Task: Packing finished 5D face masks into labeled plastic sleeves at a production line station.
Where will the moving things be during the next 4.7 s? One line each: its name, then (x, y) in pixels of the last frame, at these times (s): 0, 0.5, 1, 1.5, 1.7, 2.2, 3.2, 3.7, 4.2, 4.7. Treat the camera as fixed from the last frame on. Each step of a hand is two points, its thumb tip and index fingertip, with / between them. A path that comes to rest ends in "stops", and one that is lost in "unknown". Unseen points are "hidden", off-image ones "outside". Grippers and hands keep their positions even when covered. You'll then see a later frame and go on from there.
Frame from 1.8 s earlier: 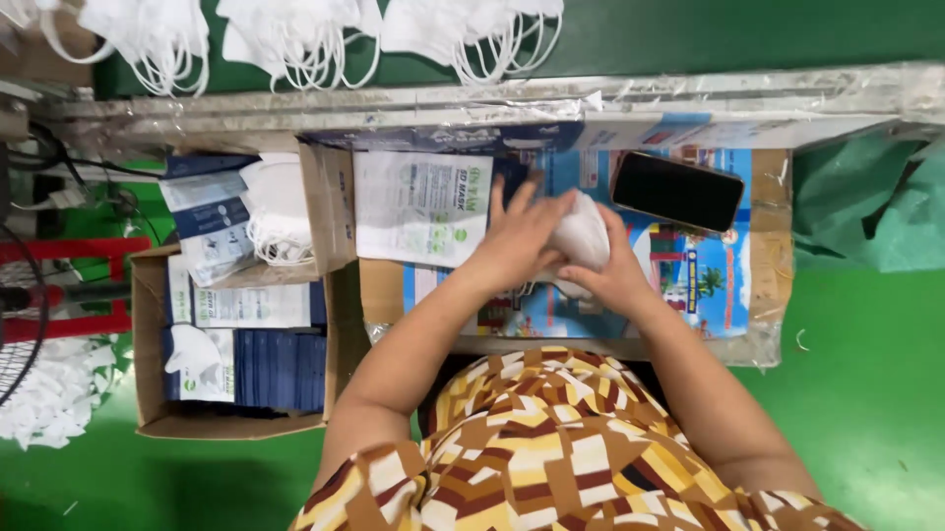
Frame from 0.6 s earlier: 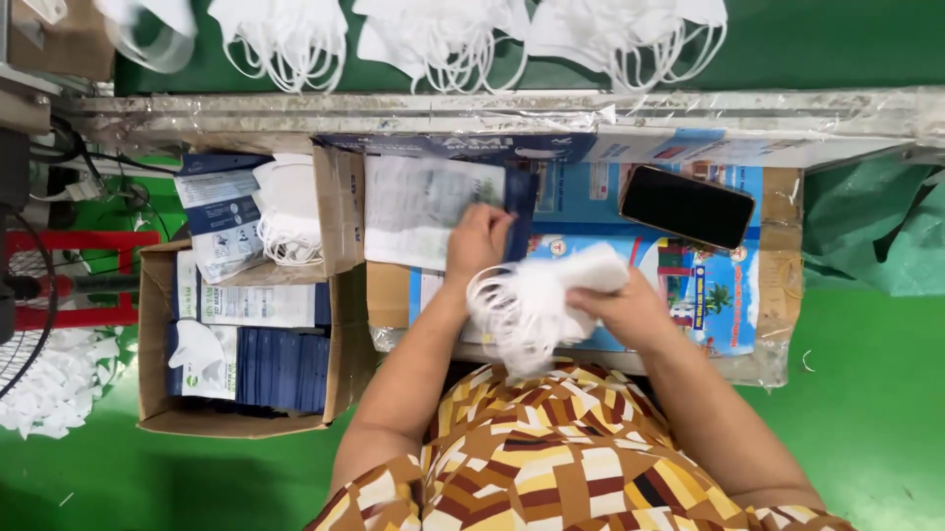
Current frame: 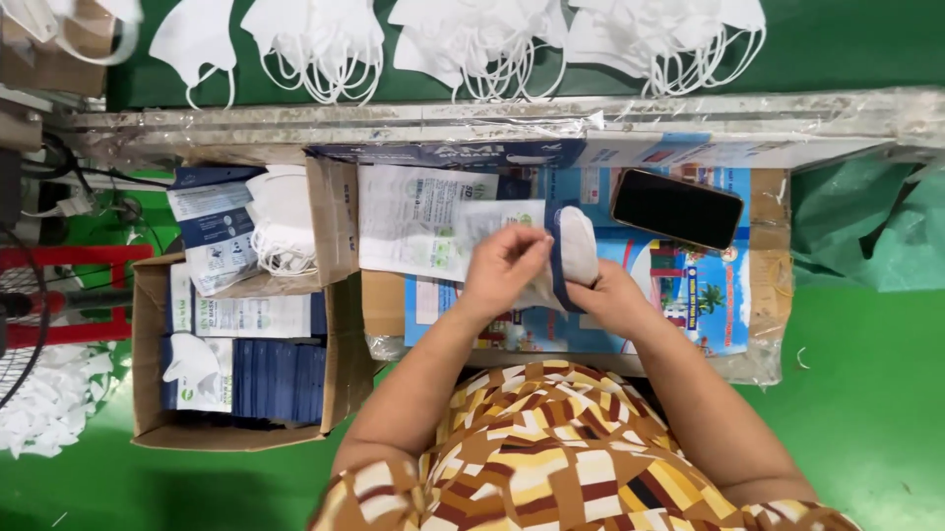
stack of white masks: (664, 35) (664, 35) (664, 35) (664, 35) outside (653, 212) (563, 275) (631, 319) (561, 263) (574, 258)
white and navy plastic sleeve: (517, 251) (522, 279) (541, 288) (932, 35) outside hidden hidden hidden hidden hidden
white and navy plastic sleeve: (421, 218) (421, 218) (421, 218) (421, 218) (421, 218) (421, 218) (421, 218) (421, 218) (437, 227) (512, 225)
left hand: (554, 249)/(548, 255) (575, 270)/(570, 264) (553, 248)/(550, 243) (687, 75)/(657, 4) (686, 43)/outside (582, 234)/(590, 196) (542, 268)/(561, 240) (504, 241)/(508, 219) (501, 230)/(494, 223) (543, 274)/(529, 274)
right hand: (560, 287)/(552, 276) (558, 298)/(555, 282) (588, 274)/(585, 264) (729, 236)/(734, 195) (685, 255)/(672, 236) (650, 237)/(662, 198) (564, 299)/(589, 246) (622, 280)/(613, 267) (606, 267)/(602, 237) (574, 246)/(585, 236)

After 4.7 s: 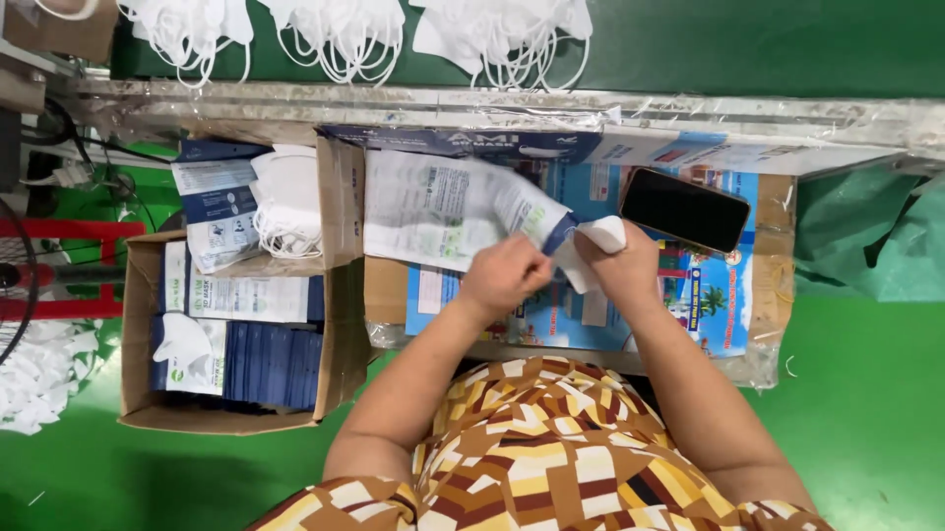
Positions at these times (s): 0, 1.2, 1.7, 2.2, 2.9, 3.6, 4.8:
stack of white masks: (499, 34) (499, 34) (499, 34) (690, 1) (614, 221) (590, 246) (538, 203)
white and navy plastic sleeve: (524, 211) (549, 293) (582, 251) outside outside outside hidden
left hand: (548, 264)/(534, 263) (559, 258)/(553, 244) (548, 220)/(551, 205) (717, 47)/outside (511, 226)/(490, 143) (551, 284)/(577, 223) (525, 219)/(523, 195)
right hand: (579, 238)/(590, 229) (575, 294)/(574, 276) (657, 267)/(651, 258) (700, 251)/(691, 231) (632, 252)/(640, 226) (581, 277)/(624, 231) (617, 268)/(615, 249)

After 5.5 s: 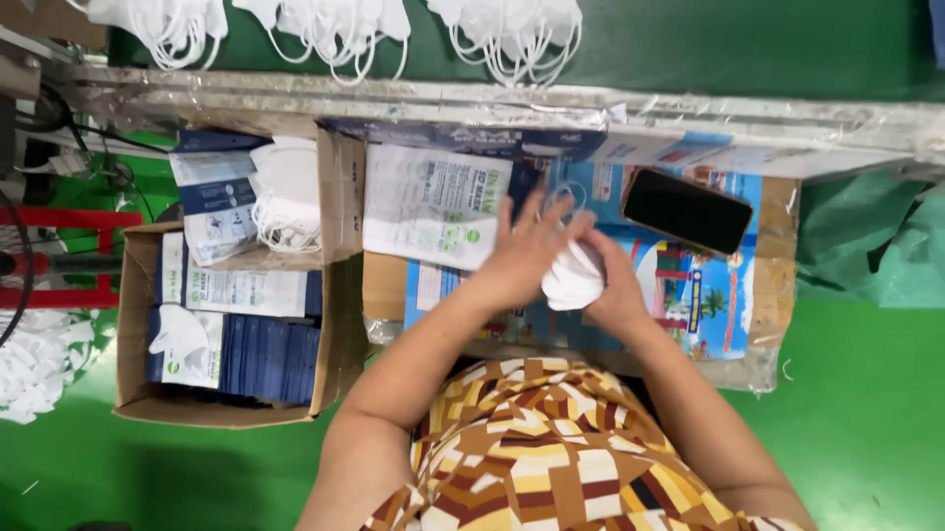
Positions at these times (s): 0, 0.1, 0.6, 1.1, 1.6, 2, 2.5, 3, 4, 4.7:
stack of white masks: (573, 271) (581, 257) (637, 249) (575, 256) (600, 253) hidden hidden hidden hidden hidden
stack of white masks: (508, 30) (508, 30) (508, 30) (508, 30) (508, 30) (508, 30) (508, 30) (508, 30) (614, 230) (580, 259)
white and navy plastic sleeve: (447, 207) (447, 207) (452, 205) (527, 200) (562, 260) (540, 278) (560, 294) (817, 104) hidden hidden
left hand: (561, 262)/(584, 209) (566, 266)/(601, 221) (518, 229)/(515, 215) (558, 253)/(547, 247) (573, 238)/(567, 216) (568, 231)/(561, 231) (586, 259)/(583, 250) (599, 98)/(593, 49) (549, 245)/(533, 154) (573, 279)/(592, 204)
right hand: (567, 281)/(583, 233) (578, 275)/(578, 239) (662, 249)/(659, 234) (583, 264)/(592, 236) (586, 284)/(576, 274) (578, 289)/(571, 271) (595, 264)/(596, 245) (790, 209)/(789, 222) (631, 264)/(646, 239) (563, 281)/(596, 216)

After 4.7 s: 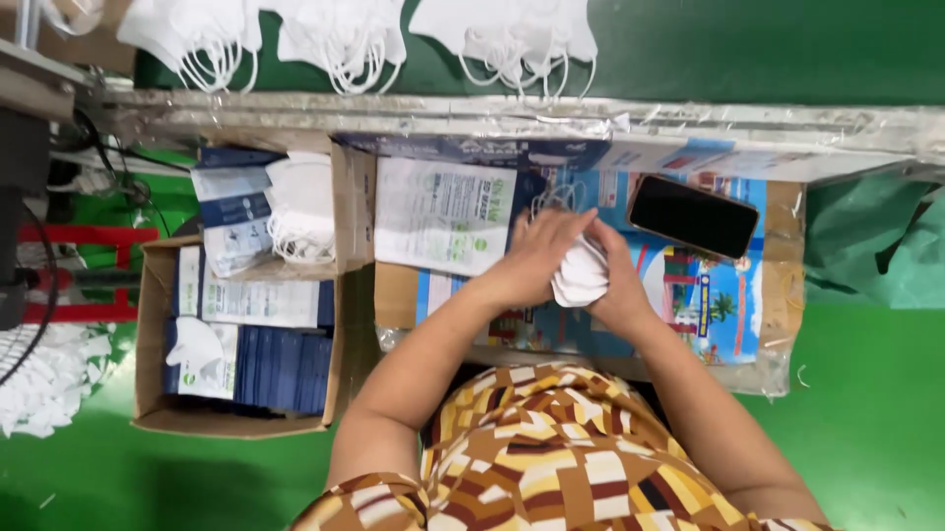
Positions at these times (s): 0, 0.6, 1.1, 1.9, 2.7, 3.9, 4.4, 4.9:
stack of white masks: (579, 265) (684, 257) (565, 266) hidden hidden hidden hidden hidden
stack of white masks: (506, 35) (506, 35) (506, 35) (506, 35) (506, 35) (575, 236) (602, 211) (600, 207)
white and navy plastic sleeve: (455, 217) (457, 211) (515, 207) (555, 270) outside hidden hidden hidden
single white mask: hidden hidden hidden hidden hidden (575, 324) (603, 323) (602, 337)
left hand: (573, 286)/(590, 211) (518, 240)/(515, 227) (549, 251)/(547, 244) (548, 218)/(549, 217) (693, 62)/outside (551, 262)/(552, 203) (623, 353)/(615, 278) (600, 321)/(601, 302)
right hand: (563, 288)/(595, 222) (699, 256)/(695, 252) (578, 277)/(583, 250) (576, 296)/(575, 269) (789, 207)/(794, 173) (575, 267)/(577, 248) (600, 233)/(604, 213) (602, 253)/(594, 231)

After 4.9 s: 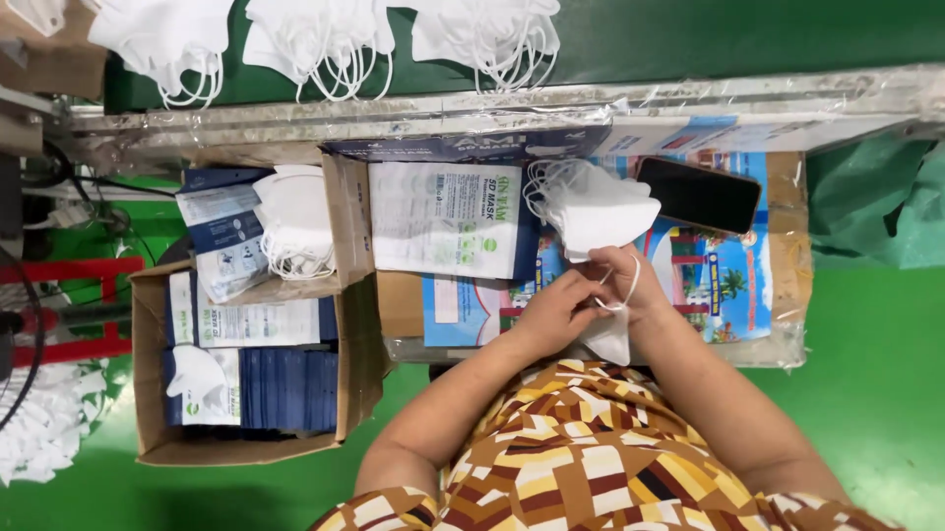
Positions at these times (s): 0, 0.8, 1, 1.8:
stack of white masks: (595, 205) (590, 202) (599, 185) (593, 248)
single white mask: (607, 333) (539, 261) (503, 236) (480, 236)
left hand: (604, 318)/(603, 299) (495, 250)/(494, 245) (434, 230)/(445, 235) (393, 204)/(409, 213)
right hand: (600, 250)/(590, 227) (641, 216)/(588, 182) (607, 187)/(593, 179) (611, 251)/(604, 227)

